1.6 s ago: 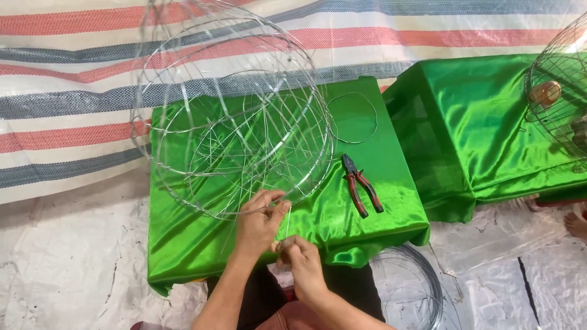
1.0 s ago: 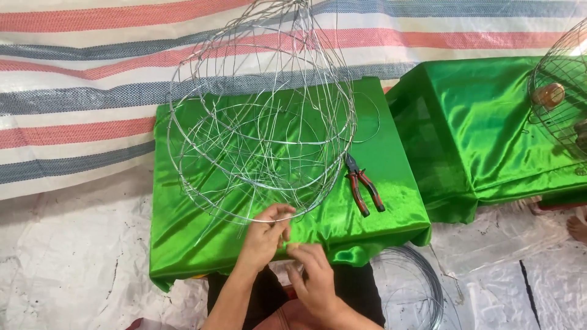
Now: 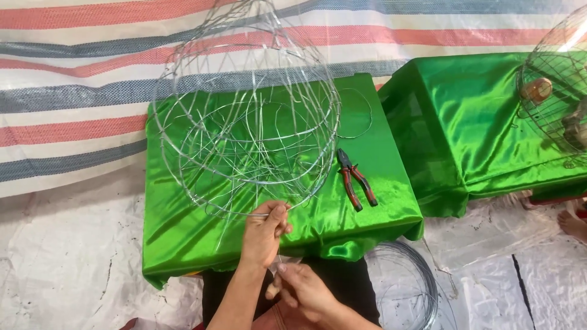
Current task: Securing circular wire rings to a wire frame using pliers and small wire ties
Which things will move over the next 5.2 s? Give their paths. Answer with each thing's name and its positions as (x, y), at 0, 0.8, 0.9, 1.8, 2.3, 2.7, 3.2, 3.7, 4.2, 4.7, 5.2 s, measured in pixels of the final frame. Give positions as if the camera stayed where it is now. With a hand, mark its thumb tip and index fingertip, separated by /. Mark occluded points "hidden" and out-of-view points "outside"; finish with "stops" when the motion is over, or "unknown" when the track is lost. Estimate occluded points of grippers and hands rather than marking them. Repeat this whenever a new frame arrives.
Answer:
silver wire cage frame: (246, 112) (241, 121) (240, 121) (237, 125) (252, 118) (246, 119) (234, 123) stops
left hand: (284, 208)/(288, 208) (271, 223)/(280, 214) (274, 227)/(283, 217) (282, 231)/(292, 231) (281, 239)/(286, 227) (290, 216)/(291, 199) (283, 218)/(283, 211) (280, 220)/(279, 215) (285, 226)/(289, 224) (286, 226)/(292, 222) (281, 222)/(287, 220)
right hand: (279, 263)/(279, 283) (284, 207)/(275, 205) (283, 207)/(274, 206) (278, 214)/(278, 211) (301, 234)/(305, 221) (279, 252)/(276, 257) (295, 258)/(293, 262) (308, 231)/(297, 236) (293, 214)/(296, 211) (297, 210)/(300, 197) (297, 212)/(289, 210)

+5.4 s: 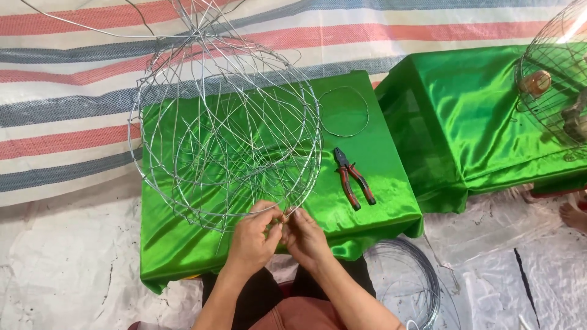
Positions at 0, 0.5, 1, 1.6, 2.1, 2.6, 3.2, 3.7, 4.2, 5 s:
silver wire cage frame: (226, 126) (225, 125) (230, 120) (223, 120) (216, 121) (229, 114) stops
red-handled pliers: (349, 175) (349, 175) (349, 175) (349, 175) (349, 175) (349, 175) (349, 175) (349, 175) (349, 175) (364, 196)
left hand: (277, 225)/(282, 225) (279, 224)/(287, 221) (282, 218)/(291, 193) (283, 199)/(280, 197) (270, 213)/(268, 217) (264, 225)/(275, 212) (254, 238)/(267, 223) (252, 248)/(270, 243) (246, 240)/(262, 241) (267, 253)/(277, 237)
right hand: (292, 212)/(288, 213) (289, 214)/(286, 207) (303, 201)/(290, 205) (282, 208)/(282, 196) (272, 216)/(275, 194) (284, 209)/(275, 219) (265, 254)/(264, 270) (281, 253)/(285, 235) (286, 262)/(280, 260) (363, 211)/(353, 198)

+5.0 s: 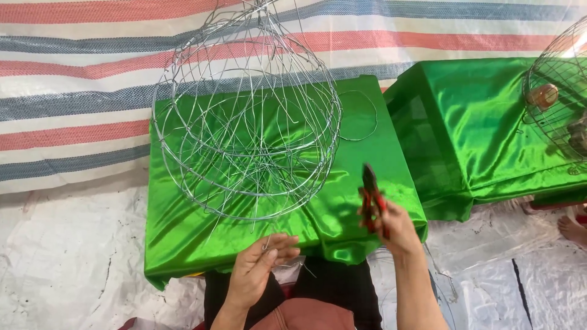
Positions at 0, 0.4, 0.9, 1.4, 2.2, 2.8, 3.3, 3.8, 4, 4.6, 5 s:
silver wire cage frame: (246, 115) (245, 117) (243, 119) (245, 118) (245, 118) (245, 120) (245, 120) (246, 119) (246, 119) (238, 128) (238, 127)
red-handled pliers: (373, 200) (300, 247) (285, 252) (287, 254) (289, 271) (284, 279) (286, 277) (300, 277) (305, 278) (307, 291) (304, 294)
left hand: (277, 251)/(287, 236) (266, 253)/(271, 230) (273, 259)/(278, 239) (268, 257)/(279, 241) (264, 257)/(273, 244) (262, 260)/(272, 243) (262, 262)/(271, 246) (266, 241)/(303, 264) (281, 248)/(296, 249) (291, 262)/(300, 262) (283, 263)/(287, 251)
right hand: (371, 215)/(361, 202) (312, 256)/(304, 246) (299, 250)/(295, 247) (294, 258)/(300, 252) (301, 304)/(289, 292) (298, 307)/(296, 306) (297, 303)/(297, 303) (313, 298)/(310, 300) (316, 300)/(315, 301) (320, 313)/(317, 314) (315, 314)/(319, 316)

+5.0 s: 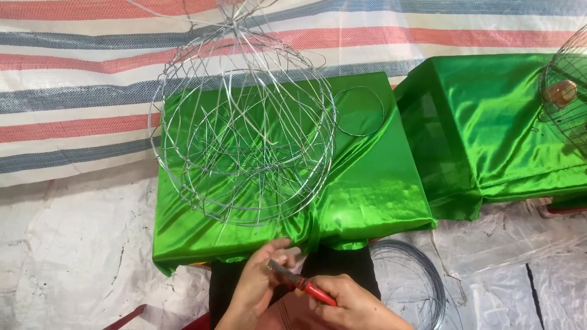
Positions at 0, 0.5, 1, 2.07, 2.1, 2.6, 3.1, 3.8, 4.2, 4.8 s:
silver wire cage frame: (243, 121) (241, 128) (238, 132) (240, 117) (239, 118) stops
red-handled pliers: (303, 284) (305, 289) (288, 283) (293, 254) (293, 254) (290, 251) (279, 257) (281, 262) (282, 274) (278, 282)
left hand: (285, 255)/(290, 244) (256, 277)/(255, 272) (223, 252)/(233, 244) (279, 268)/(265, 244) (279, 263)/(271, 241) (258, 256)/(270, 247) (245, 264)/(259, 268) (252, 270)/(267, 272) (247, 279)/(258, 284) (247, 287)/(259, 295)
right hand: (314, 306)/(318, 308) (315, 312)/(324, 313) (307, 300)/(308, 303) (308, 284)/(304, 281) (309, 283)/(305, 281) (306, 277)/(292, 266) (289, 277)/(272, 266) (287, 275)/(289, 276) (291, 299)/(291, 298) (283, 311)/(277, 301)

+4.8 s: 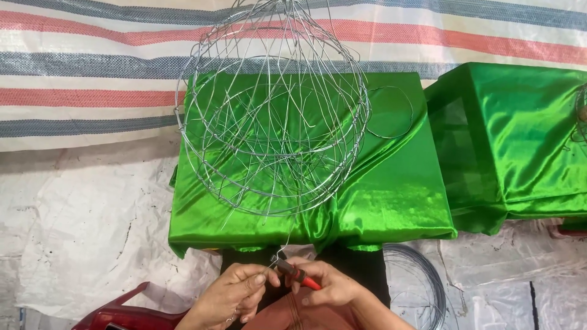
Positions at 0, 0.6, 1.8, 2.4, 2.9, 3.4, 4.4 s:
red-handled pliers: (298, 274) (298, 274) (292, 262) (288, 260) (291, 259) (294, 260) (288, 267)
left hand: (266, 276)/(277, 285) (264, 275)/(275, 286) (262, 269)/(274, 266) (258, 251)/(258, 238) (271, 250)/(277, 246) (262, 250)/(271, 255) (258, 246)/(258, 240)
right hand: (301, 304)/(296, 294) (300, 297)/(299, 295) (293, 281)/(288, 275) (287, 292)/(280, 272) (294, 283)/(289, 275) (299, 287)/(287, 273) (292, 300)/(291, 294)

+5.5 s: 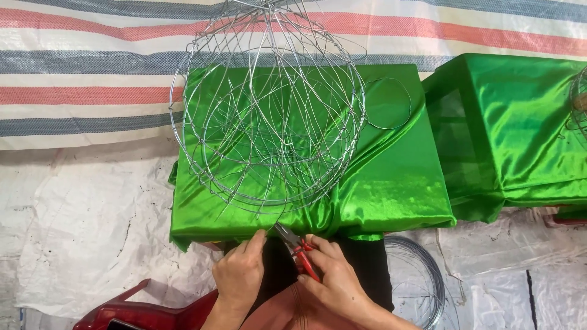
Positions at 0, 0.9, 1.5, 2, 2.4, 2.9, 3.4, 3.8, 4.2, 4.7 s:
red-handled pliers: (299, 250) (298, 257) (293, 262) (291, 263) (287, 265) (300, 255) (300, 247) (302, 247) (300, 247) (307, 253)
left hand: (263, 241)/(262, 231) (262, 250)/(271, 248) (261, 250)/(266, 246) (260, 249)/(260, 239) (256, 246)/(258, 237) (260, 246)/(262, 233) (266, 235)/(276, 228) (268, 238)/(275, 224) (273, 232)/(282, 227) (270, 241)/(278, 234)
right hand: (301, 279)/(297, 256) (304, 284)/(292, 270) (297, 292)/(289, 272) (294, 295)/(288, 269) (287, 298)/(286, 283) (301, 290)/(293, 271) (299, 277)/(298, 256) (300, 272)/(298, 255) (296, 278)/(293, 266) (308, 285)/(297, 263)

